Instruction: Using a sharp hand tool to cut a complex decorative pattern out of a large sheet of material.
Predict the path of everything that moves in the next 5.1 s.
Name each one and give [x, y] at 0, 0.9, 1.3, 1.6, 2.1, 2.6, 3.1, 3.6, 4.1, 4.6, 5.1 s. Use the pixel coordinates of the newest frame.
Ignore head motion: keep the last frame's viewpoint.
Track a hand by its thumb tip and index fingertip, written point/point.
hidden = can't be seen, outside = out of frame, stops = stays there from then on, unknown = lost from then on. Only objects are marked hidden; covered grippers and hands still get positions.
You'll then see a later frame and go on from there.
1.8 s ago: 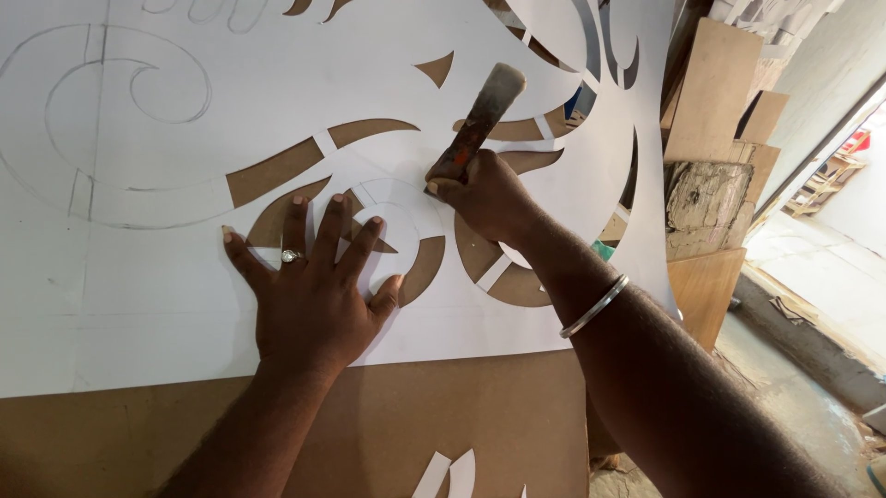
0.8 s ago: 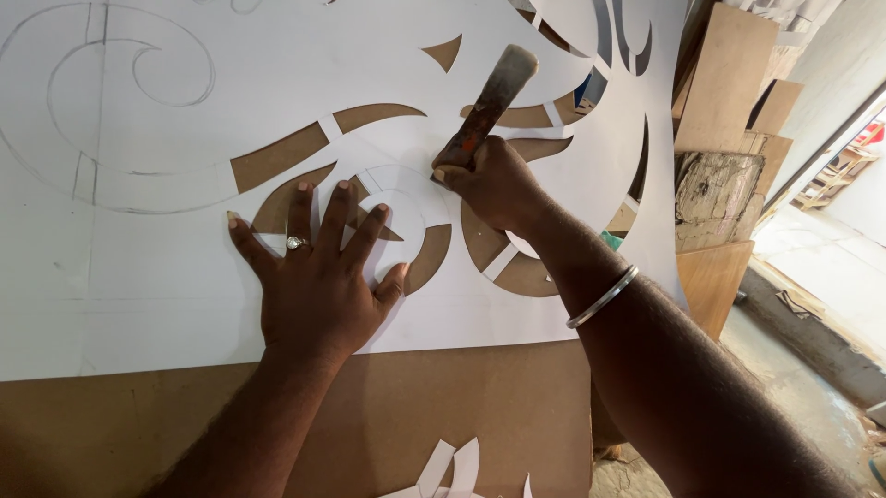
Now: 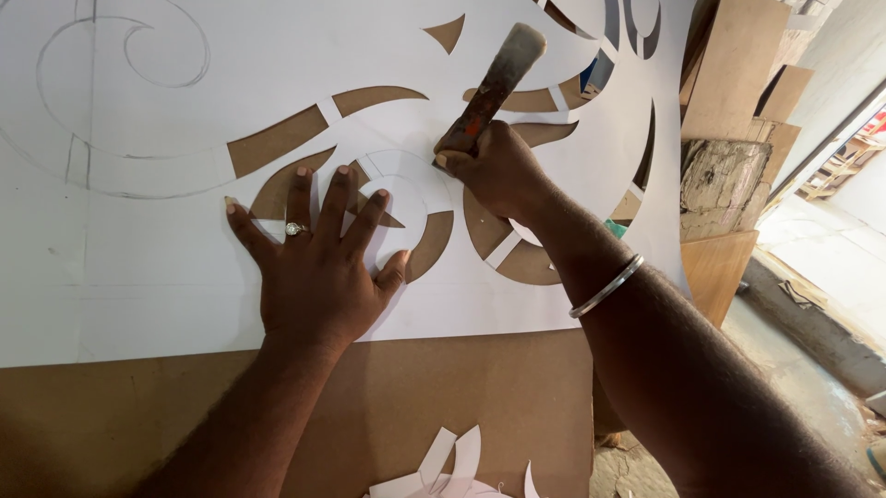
flat metal cutting knife: [491, 90] [496, 98] [495, 97] [494, 96] [493, 96] [492, 95] [483, 87] [464, 81] [471, 84] [477, 90] [482, 97]

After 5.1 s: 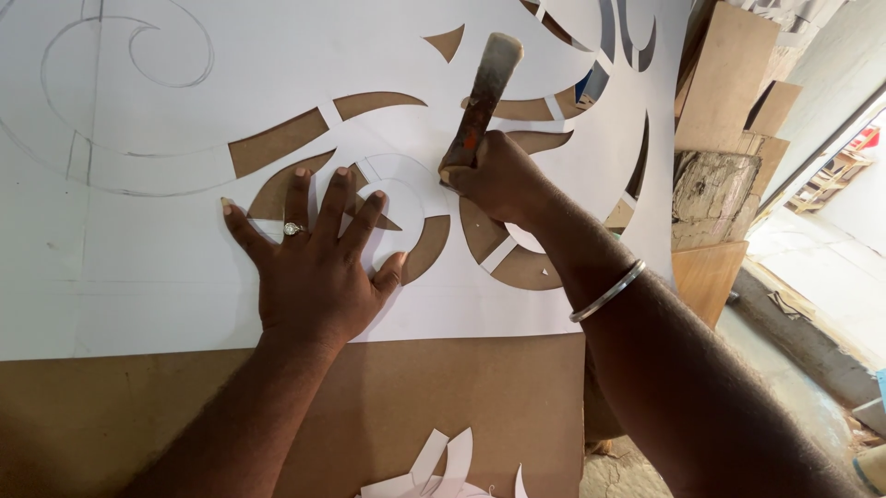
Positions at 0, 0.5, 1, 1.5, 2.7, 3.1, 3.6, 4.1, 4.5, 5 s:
flat metal cutting knife: [482, 107] [480, 115] [491, 123] [494, 128] [525, 156] [484, 147] [518, 163] [507, 156] [527, 172] [520, 180]
left hand: [397, 256]/[373, 194] [396, 255]/[375, 195] [397, 256]/[373, 194] [397, 255]/[372, 194] [395, 261]/[373, 196] [392, 257]/[370, 195] [394, 258]/[371, 198] [391, 256]/[372, 198] [408, 243]/[389, 179] [427, 219]/[425, 166]
right hand: [445, 177]/[452, 178] [447, 182]/[457, 183] [451, 186]/[458, 190] [454, 190]/[460, 200] [456, 185]/[453, 194] [428, 191]/[432, 207] [448, 182]/[446, 186] [456, 187]/[463, 217] [455, 191]/[448, 198] [450, 198]/[441, 200]

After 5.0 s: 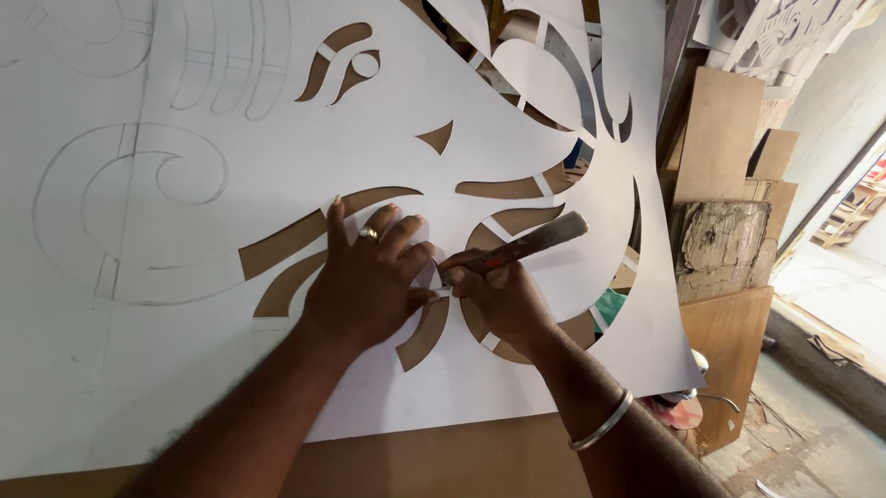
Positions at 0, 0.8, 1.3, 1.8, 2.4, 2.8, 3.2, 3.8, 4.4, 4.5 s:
flat metal cutting knife: [515, 249] [539, 276] stops
small curved white paper cutout: [432, 268] [445, 254] [446, 257] [442, 257] [434, 250] [433, 254] [434, 256] [436, 263] [433, 252] [434, 252]
left hand: [432, 294]/[425, 246] [413, 266]/[414, 263] [412, 290]/[416, 280] [424, 272]/[427, 263] [406, 257]/[410, 228] [393, 256]/[402, 246] [393, 261]/[401, 248] [400, 262]/[412, 246] [371, 258]/[370, 264] [373, 256]/[374, 259]
right hand: [452, 271]/[444, 273] [472, 275]/[464, 270] stops

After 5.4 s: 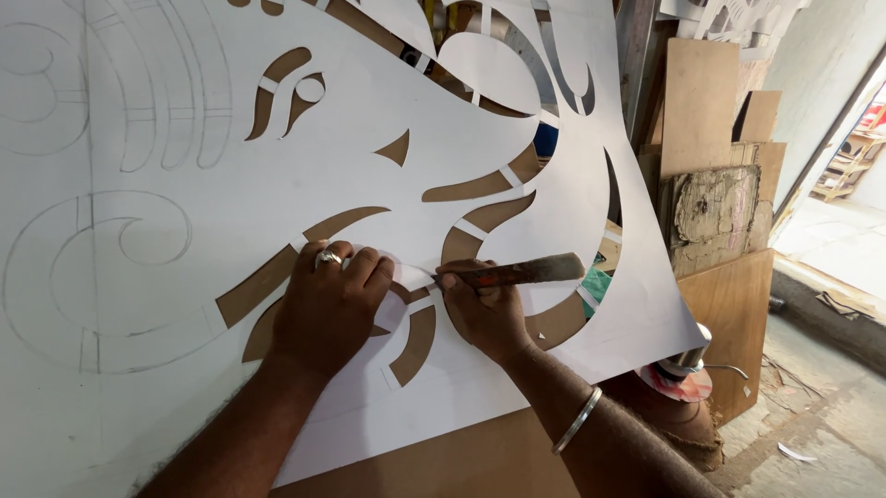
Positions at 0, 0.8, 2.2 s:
left hand: [366, 282]/[377, 260] [369, 282]/[382, 267] [378, 412]/[408, 375]

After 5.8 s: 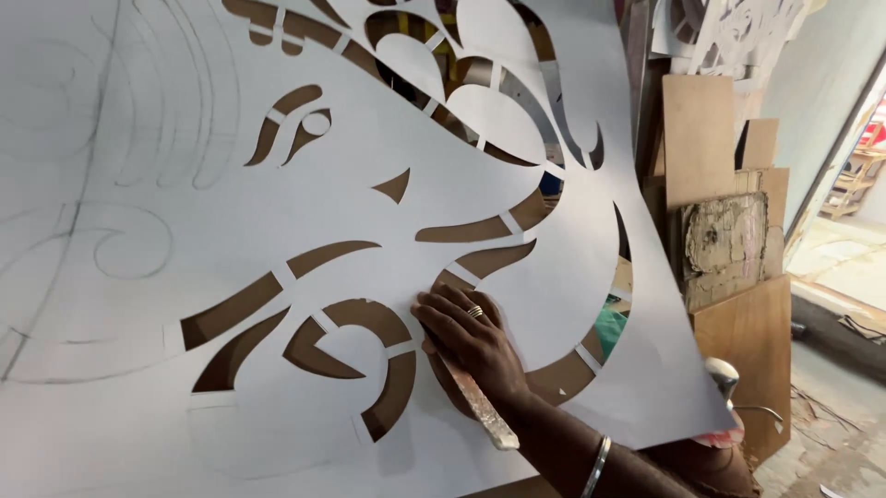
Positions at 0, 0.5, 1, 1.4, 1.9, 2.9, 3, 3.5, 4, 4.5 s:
flat metal cutting knife: [472, 394] [451, 382] [457, 365] [433, 252] [339, 244] [338, 220] [335, 211] [337, 213] [283, 261] [278, 255]
large white stencil sheet: [330, 231] [328, 222] [304, 241] [263, 244] stops
right hand: [425, 339]/[416, 306] [410, 357]/[397, 318] [431, 353]/[417, 324] [370, 323]/[352, 313] [311, 325]/[315, 325] [312, 320]/[317, 316] [310, 317]/[316, 313] [309, 314]/[317, 314] [307, 325]/[309, 321] [310, 320]/[311, 320]

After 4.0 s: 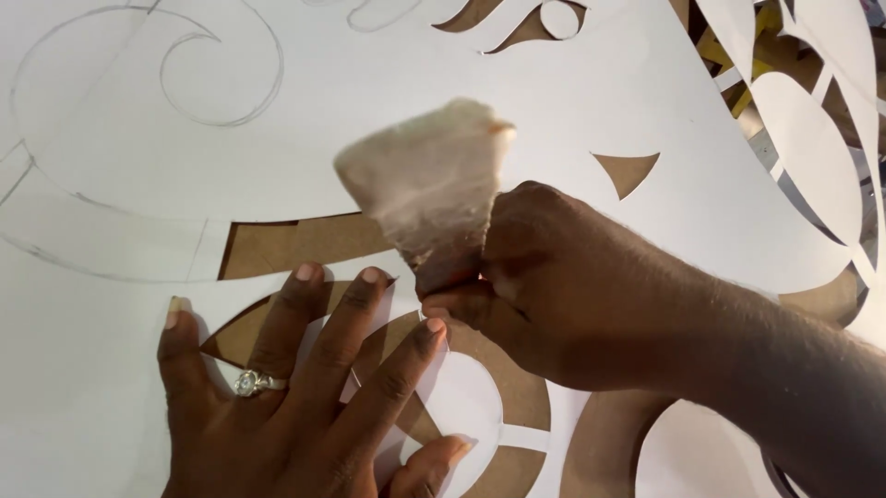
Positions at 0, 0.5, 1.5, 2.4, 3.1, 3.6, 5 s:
flat metal cutting knife: [436, 201] [433, 188] [521, 172] [575, 167] [620, 189] [637, 206] [769, 354]
left hand: [454, 446]/[418, 322] [452, 443]/[415, 318] [449, 442]/[409, 323] [445, 435]/[403, 319] [442, 432]/[402, 319] [441, 430]/[399, 318] [428, 432]/[384, 321]
right hand: [427, 314]/[426, 306] [434, 307]/[428, 305] [475, 295]/[493, 301] [502, 301]/[515, 304] [521, 316]/[535, 333] [537, 327]/[542, 341] [581, 358]/[572, 355]

